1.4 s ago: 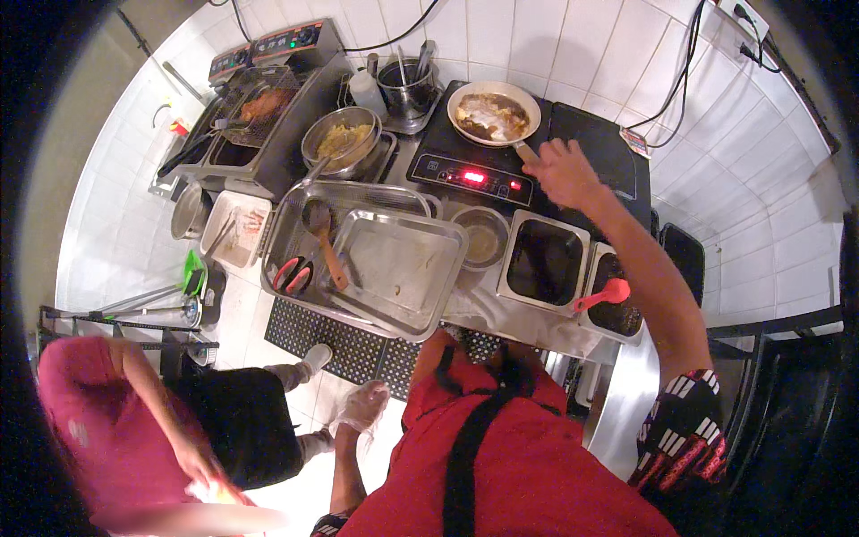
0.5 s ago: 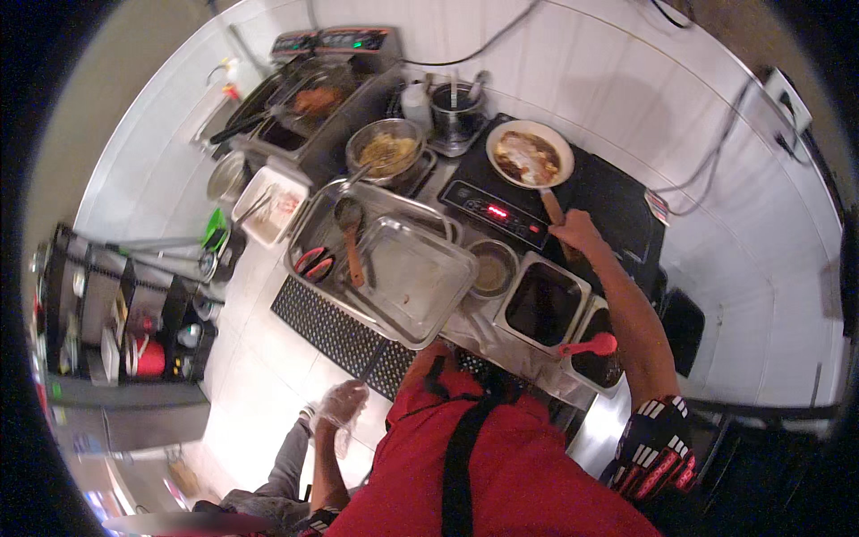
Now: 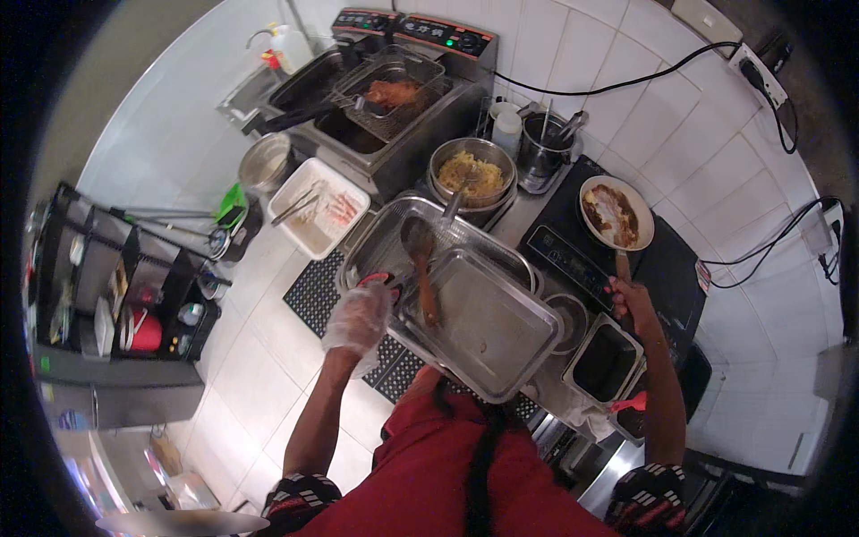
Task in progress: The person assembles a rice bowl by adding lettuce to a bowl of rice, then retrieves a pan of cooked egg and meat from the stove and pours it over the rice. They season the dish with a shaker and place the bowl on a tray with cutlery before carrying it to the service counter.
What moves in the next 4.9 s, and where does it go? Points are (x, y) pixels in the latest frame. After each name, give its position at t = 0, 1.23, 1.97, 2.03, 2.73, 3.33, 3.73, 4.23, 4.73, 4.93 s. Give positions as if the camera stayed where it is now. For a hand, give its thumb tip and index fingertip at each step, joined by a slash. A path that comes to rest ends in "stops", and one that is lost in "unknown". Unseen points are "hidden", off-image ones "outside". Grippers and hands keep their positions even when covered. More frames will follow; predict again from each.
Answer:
cream frying pan with wooden handle: (616, 213) outside outside outside outside (249, 535) (205, 517) (195, 526) outside outside
wooden spoon: (423, 268) (471, 454) outside outside (424, 506) outside (287, 515) (268, 535) outside outside
cooked egg and meat topping: (611, 215) outside outside outside outside (253, 535) (209, 518) (199, 526) outside outside
left hand: (386, 305)/(381, 296) (425, 446)/(426, 445) outside outside (418, 498)/(424, 487) outside/(362, 536) (285, 509)/(297, 505) (268, 527)/(272, 525) outside outside
right hand: (613, 278)/(615, 288) outside outside outside outside/(290, 536) (249, 502)/(245, 498) (213, 494)/(211, 488) (196, 501)/(191, 495) outside outside

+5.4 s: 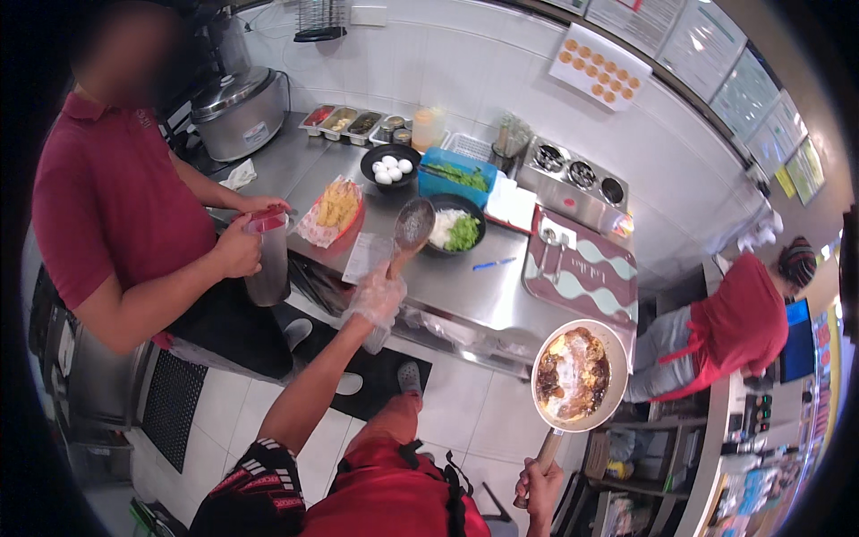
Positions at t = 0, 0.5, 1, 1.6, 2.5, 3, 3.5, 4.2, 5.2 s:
cream frying pan with wooden handle: (580, 376) (548, 271) (515, 238) (495, 234) (490, 232) (485, 230) (486, 232) (485, 234) (471, 252)
wooden spoon: (401, 252) (418, 226) (425, 273) (477, 220) (466, 216) (462, 209) (449, 207) (451, 219) (429, 242)
black bowl of rice and lettuce: (451, 227) (451, 227) (448, 262) (451, 251) stops
cooked egg and meat topping: (572, 375) (542, 278) (512, 246) (490, 243) (485, 243) (478, 241) (478, 245) (474, 249) (460, 267)
left hand: (397, 275)/(391, 275) (420, 238)/(412, 229) (436, 288)/(412, 286) (457, 240)/(478, 216) (444, 231)/(472, 210) (435, 224)/(464, 205) (423, 219)/(448, 204) (427, 232)/(451, 217) (405, 260)/(426, 237)
right hand: (528, 462)/(530, 468) (523, 353)/(527, 362) (517, 316)/(523, 323) (503, 312)/(508, 322) (492, 311)/(498, 321) (493, 309)/(497, 316) (494, 310)/(499, 318) (493, 310)/(498, 318) (492, 325)/(499, 329)

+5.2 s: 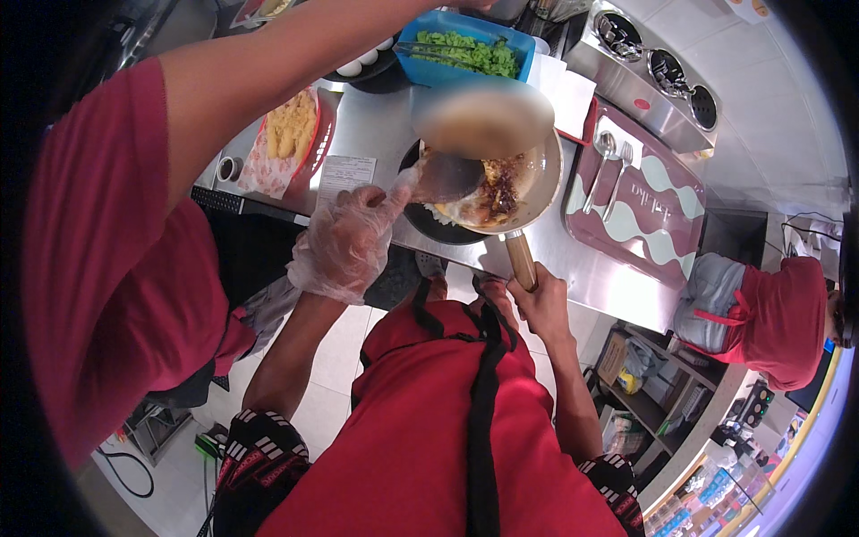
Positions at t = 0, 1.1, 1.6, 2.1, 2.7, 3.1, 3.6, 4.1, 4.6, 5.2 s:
cream frying pan with wooden handle: (491, 164) (484, 168) (491, 164) (495, 154) (503, 149) (526, 130) (523, 133) (523, 147) (514, 150) (521, 138)
wooden spoon: (416, 188) (404, 189) (405, 190) (408, 188) (436, 188) (410, 175) (436, 180) (428, 198) (441, 209) (425, 187)
cooked egg and meat topping: (474, 188) (461, 192) (462, 194) (450, 192) stops
left hand: (381, 220)/(408, 184) (368, 221)/(394, 190) (370, 225)/(399, 193) (372, 224)/(400, 188) (400, 225)/(429, 182) (385, 218)/(408, 180) (405, 219)/(427, 188) (408, 232)/(426, 197) (419, 242)/(444, 202) (411, 223)/(422, 177)
right hand: (512, 279)/(522, 281) (521, 284)/(537, 282) (542, 278)/(557, 278) (557, 273)/(572, 277) (569, 272)/(581, 276) (587, 267)/(601, 269) (586, 265)/(601, 267) (575, 278)/(591, 284) (566, 282)/(580, 284) (568, 265)/(583, 263)

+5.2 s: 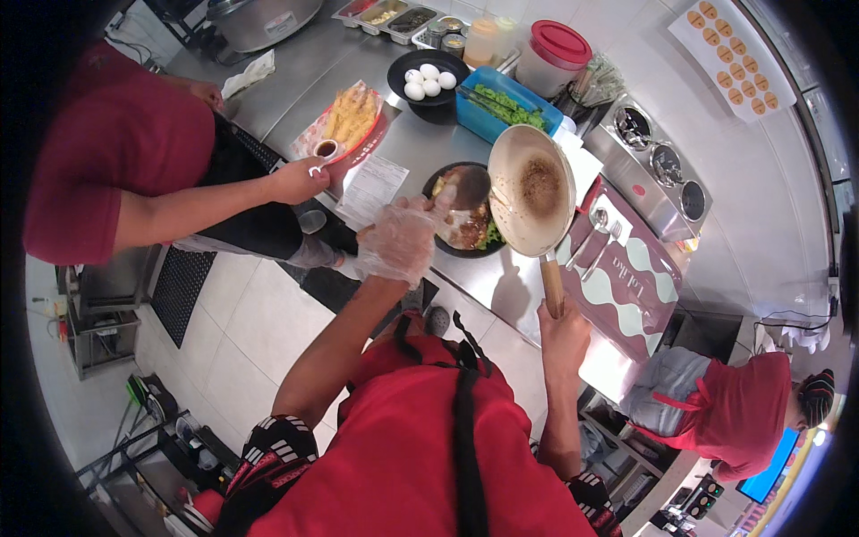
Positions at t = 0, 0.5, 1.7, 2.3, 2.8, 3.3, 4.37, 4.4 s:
cream frying pan with wooden handle: (532, 189) (544, 195) (162, 321) (94, 197) (89, 153) (105, 116) (110, 135) (111, 135)
wooden spoon: (446, 203) (448, 212) (163, 379) (104, 230) (93, 180) (84, 165) (114, 197) (115, 198)
left hand: (425, 228)/(446, 194) (448, 241)/(449, 229) (161, 402)/(176, 392) (179, 392)/(185, 389) (70, 215)/(86, 207) (82, 181)/(88, 180) (110, 209)/(116, 209) (110, 210)/(116, 210)
right hand: (544, 304)/(557, 306) (539, 310)/(548, 318) (205, 370)/(212, 369) (112, 229)/(116, 231) (98, 179)/(101, 180) (116, 127)/(120, 125) (120, 130)/(125, 125) (121, 130)/(127, 124)

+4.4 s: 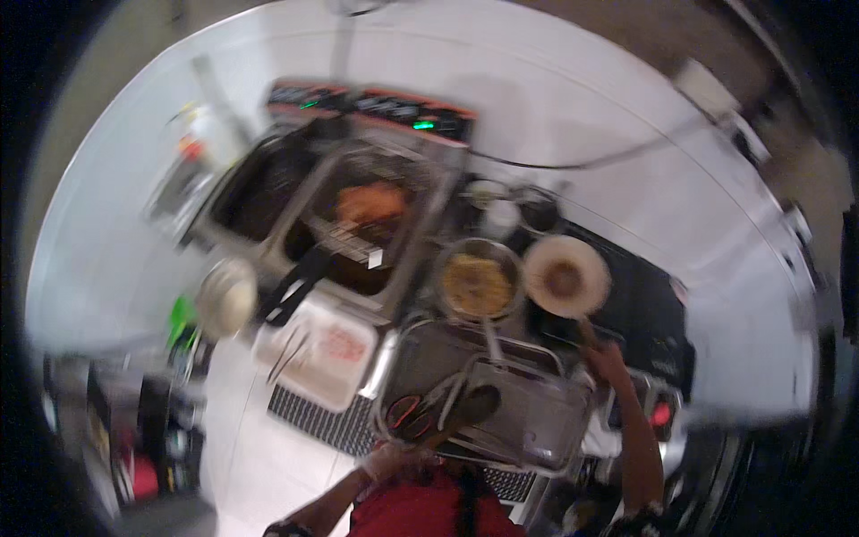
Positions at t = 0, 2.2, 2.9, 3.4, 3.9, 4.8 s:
left hand: (426, 463)/(427, 461) outside outside unknown
right hand: (580, 350)/(589, 362) outside outside outside outside outside

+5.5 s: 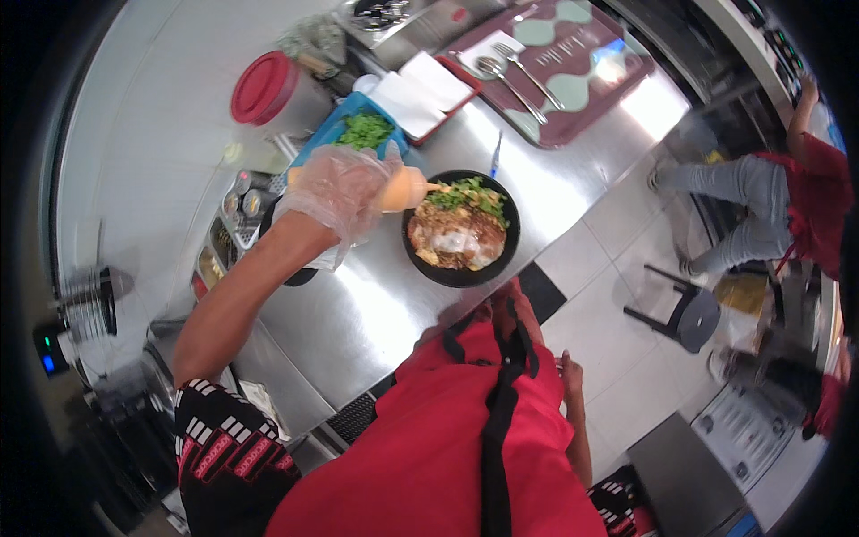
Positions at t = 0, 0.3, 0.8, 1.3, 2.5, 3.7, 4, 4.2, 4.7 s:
squeeze bottle of orange sauce: (365, 188) (294, 191) (247, 174) (258, 170) stops
metal-lidded seasoning shaker with pink label: hidden hidden hidden (236, 204) (258, 259) (382, 296) (427, 276) (441, 272) (444, 269)
left hand: (367, 197)/(384, 151) (330, 218)/(302, 161) (273, 163)/(238, 160) (233, 196)/(224, 186) (246, 286)/(239, 234) (415, 325)/(359, 242) (434, 300)/(398, 245) (444, 302)/(426, 244) (445, 290)/(439, 238)
right hand: (567, 350)/(551, 361) (572, 347)/(559, 359) (576, 337)/(565, 350) (588, 338)/(578, 348) (485, 319)/(489, 279) (498, 285)/(512, 251) (577, 315)/(580, 305) (575, 345)/(573, 341) (565, 358)/(559, 355)

